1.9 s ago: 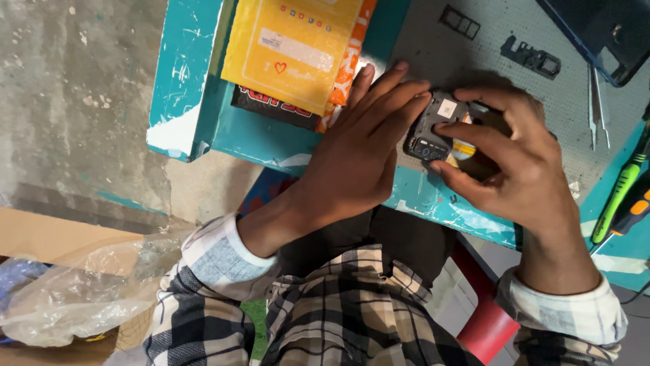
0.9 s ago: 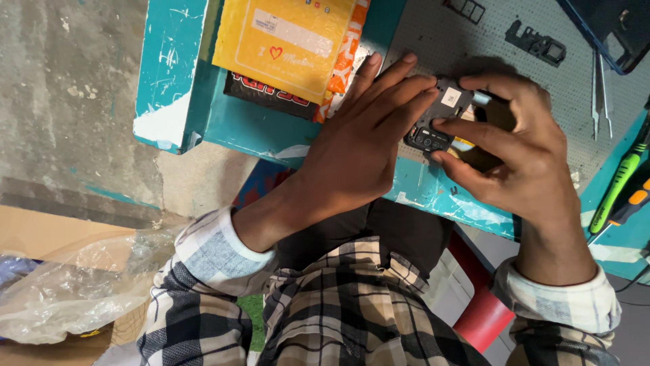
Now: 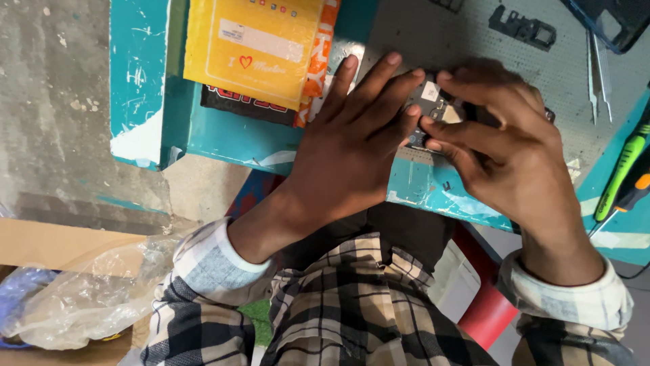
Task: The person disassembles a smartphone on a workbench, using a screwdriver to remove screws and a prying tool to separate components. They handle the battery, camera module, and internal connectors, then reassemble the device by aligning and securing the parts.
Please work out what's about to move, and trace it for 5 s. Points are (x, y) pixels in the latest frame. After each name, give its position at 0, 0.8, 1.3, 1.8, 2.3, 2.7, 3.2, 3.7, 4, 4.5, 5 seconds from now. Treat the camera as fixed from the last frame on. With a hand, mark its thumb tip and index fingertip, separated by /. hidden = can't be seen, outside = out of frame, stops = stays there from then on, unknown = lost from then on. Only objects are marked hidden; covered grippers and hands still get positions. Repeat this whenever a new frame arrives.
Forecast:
black plastic motherboard cover: (427, 110) (422, 111) (421, 113) (418, 108) (422, 105) (421, 102) (422, 102) (428, 124) (407, 99) (395, 95) (425, 121)
opened smartphone body: (462, 119) (470, 126) (466, 138) (466, 136) (467, 126) (464, 124) (464, 123) (475, 136) (481, 140) stops
left hand: (389, 139)/(415, 107) (389, 135)/(402, 116) (390, 133)/(402, 114) (381, 130)/(403, 104) (394, 137)/(405, 85) (373, 130)/(396, 88) (376, 130)/(401, 85) (410, 136)/(406, 119) (373, 123)/(368, 111) (379, 127)/(367, 126) (391, 134)/(391, 115)
right hand: (436, 148)/(431, 130) (431, 147)/(446, 93) (438, 135)/(446, 94) (437, 133)/(441, 101) (434, 157)/(453, 75) (433, 146)/(455, 70) (435, 143)/(456, 69) (437, 153)/(489, 104) (476, 111)/(546, 68) (459, 117)/(491, 74) (455, 127)/(483, 85)

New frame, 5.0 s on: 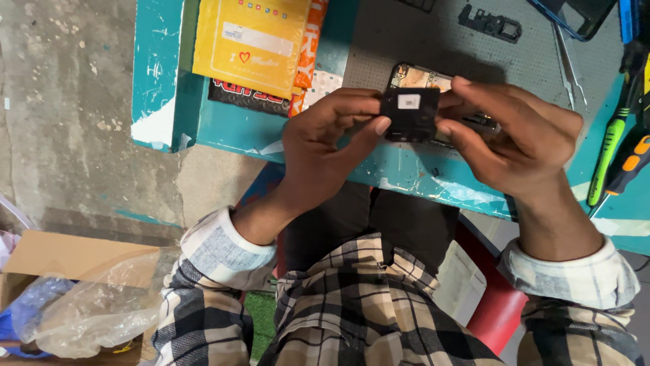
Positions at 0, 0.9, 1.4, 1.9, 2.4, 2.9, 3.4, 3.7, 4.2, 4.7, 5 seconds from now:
black plastic motherboard cover: (410, 113) (448, 94) (435, 100) (434, 99) (434, 103) (435, 104) (433, 107) (434, 108) (420, 119) (409, 131) (409, 130)
left hand: (380, 127)/(379, 109) (404, 134)/(408, 84) (389, 125)/(398, 88) (386, 127)/(392, 91) (381, 128)/(392, 99) (381, 128)/(394, 101) (380, 129)/(392, 102) (379, 127)/(392, 100) (374, 118)/(387, 99) (378, 119)/(388, 100) (381, 122)/(390, 101)
right hand: (439, 119)/(458, 76) (467, 93)/(482, 62) (455, 106)/(469, 86) (457, 105)/(469, 85) (458, 106)/(470, 87) (458, 105)/(470, 90) (457, 107)/(469, 92) (457, 109)/(469, 92) (445, 127)/(454, 110) (430, 141)/(436, 136) (432, 138)/(434, 139)

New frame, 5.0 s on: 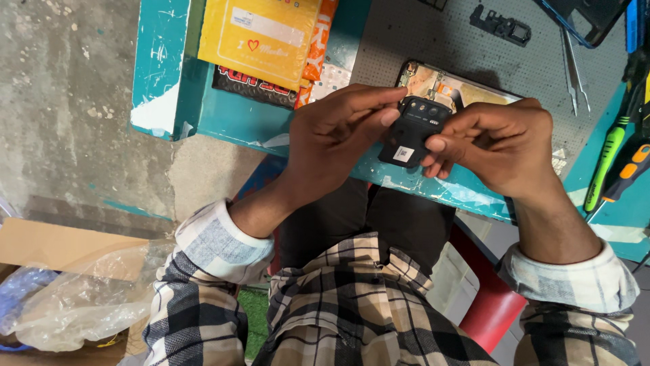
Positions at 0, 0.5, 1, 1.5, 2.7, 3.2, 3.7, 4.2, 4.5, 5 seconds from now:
black plastic motherboard cover: (413, 131) (418, 129) (417, 125) (449, 114) (439, 123) (440, 122) (429, 104) (418, 130) (412, 110) (421, 105)
left hand: (387, 121)/(397, 100) (393, 133)/(403, 104) (394, 133)/(401, 95) (404, 145)/(417, 115) (396, 148)/(410, 126) (395, 147)/(407, 127) (387, 139)/(394, 124) (394, 141)/(398, 128) (385, 121)/(385, 110) (381, 119)/(388, 113)
right hand: (434, 140)/(436, 142) (434, 142)/(443, 145) (433, 145)/(446, 129) (472, 95)/(480, 78) (451, 103)/(467, 74) (449, 113)/(467, 75) (434, 128)/(454, 73) (438, 123)/(445, 87) (441, 120)/(455, 77) (456, 103)/(471, 82)

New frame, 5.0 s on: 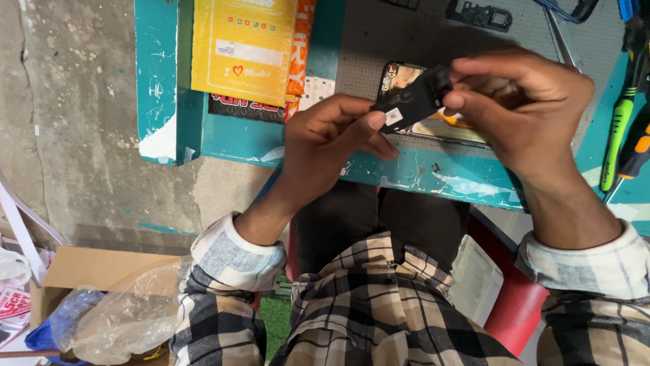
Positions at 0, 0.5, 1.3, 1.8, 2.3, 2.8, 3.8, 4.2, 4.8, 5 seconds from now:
black plastic motherboard cover: (411, 101) (487, 65) (495, 47) (480, 66) (445, 89) (445, 72) (453, 78) (458, 75) (435, 63) (433, 63)
opened smartphone body: (444, 110) (444, 110) (462, 96) (461, 78) (428, 92) (429, 95) (430, 96) (433, 99) (436, 110) (435, 110)
left hand: (372, 120)/(380, 113) (396, 150)/(388, 58) (401, 117)/(396, 25) (399, 83)/(399, 24) (386, 64)/(397, 29) (394, 78)/(394, 25) (398, 81)/(400, 29) (401, 81)/(408, 29) (397, 79)/(414, 39) (398, 79)/(415, 37)
right hand: (448, 94)/(459, 72) (531, 30)/(531, 13) (504, 28)/outside (478, 58)/(484, 11) (461, 80)/(462, 59) (457, 69)/(476, 40) (476, 104)/(481, 65) (484, 90)/(487, 62) (455, 77)/(455, 55) (460, 77)/(455, 56)

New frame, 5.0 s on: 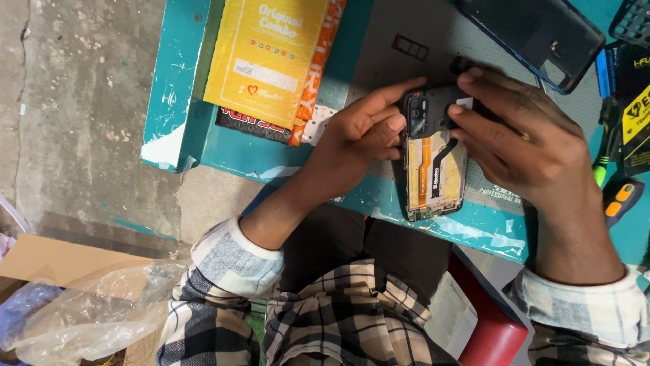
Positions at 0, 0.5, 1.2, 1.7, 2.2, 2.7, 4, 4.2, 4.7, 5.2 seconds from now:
black plastic motherboard cover: (436, 110) (441, 107) (465, 92) (474, 86) (466, 92) (464, 92) (433, 111) (430, 113) (432, 118) (441, 128)
left hand: (403, 119)/(421, 83) (399, 120)/(415, 83) (415, 141)/(420, 77) (408, 146)/(412, 79) (404, 142)/(410, 83) (403, 138)/(410, 83) (406, 134)/(414, 85) (410, 136)/(418, 80) (411, 137)/(421, 86) (411, 150)/(423, 102)
right hand: (458, 126)/(456, 107) (460, 120)/(466, 101) (476, 109)/(490, 89) (483, 104)/(504, 87) (480, 110)/(497, 93) (477, 113)/(493, 96) (452, 124)/(452, 113) (450, 127)/(448, 118) (463, 134)/(454, 127) (462, 130)/(470, 104)

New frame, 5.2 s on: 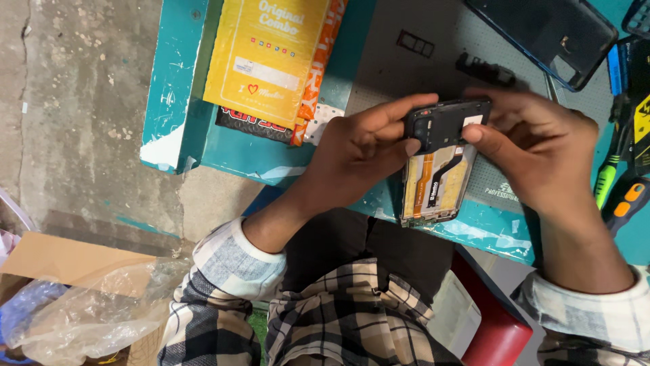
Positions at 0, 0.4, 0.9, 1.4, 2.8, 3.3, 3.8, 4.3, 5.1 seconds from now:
black plastic motherboard cover: (446, 125) (447, 142) (460, 187) (468, 196) (419, 160) (417, 155) (418, 152) (415, 149) (409, 129)
opened smartphone body: (440, 163) (439, 173) (481, 189) (490, 201) (459, 187) (452, 179) (453, 173) (451, 171) (450, 151)
left hand: (415, 148)/(427, 99) (404, 166)/(423, 117) (429, 212)/(459, 177) (430, 216)/(465, 185) (418, 145)/(429, 145) (414, 140)/(427, 132) (415, 138)/(427, 129) (412, 134)/(425, 127) (396, 134)/(402, 116)
right hand: (467, 127)/(475, 101) (474, 149)/(478, 137) (515, 198)/(488, 174) (513, 216)/(496, 184) (458, 156)/(444, 149) (460, 151)/(442, 138) (454, 146)/(442, 135) (452, 141)/(442, 127) (441, 114)/(444, 102)

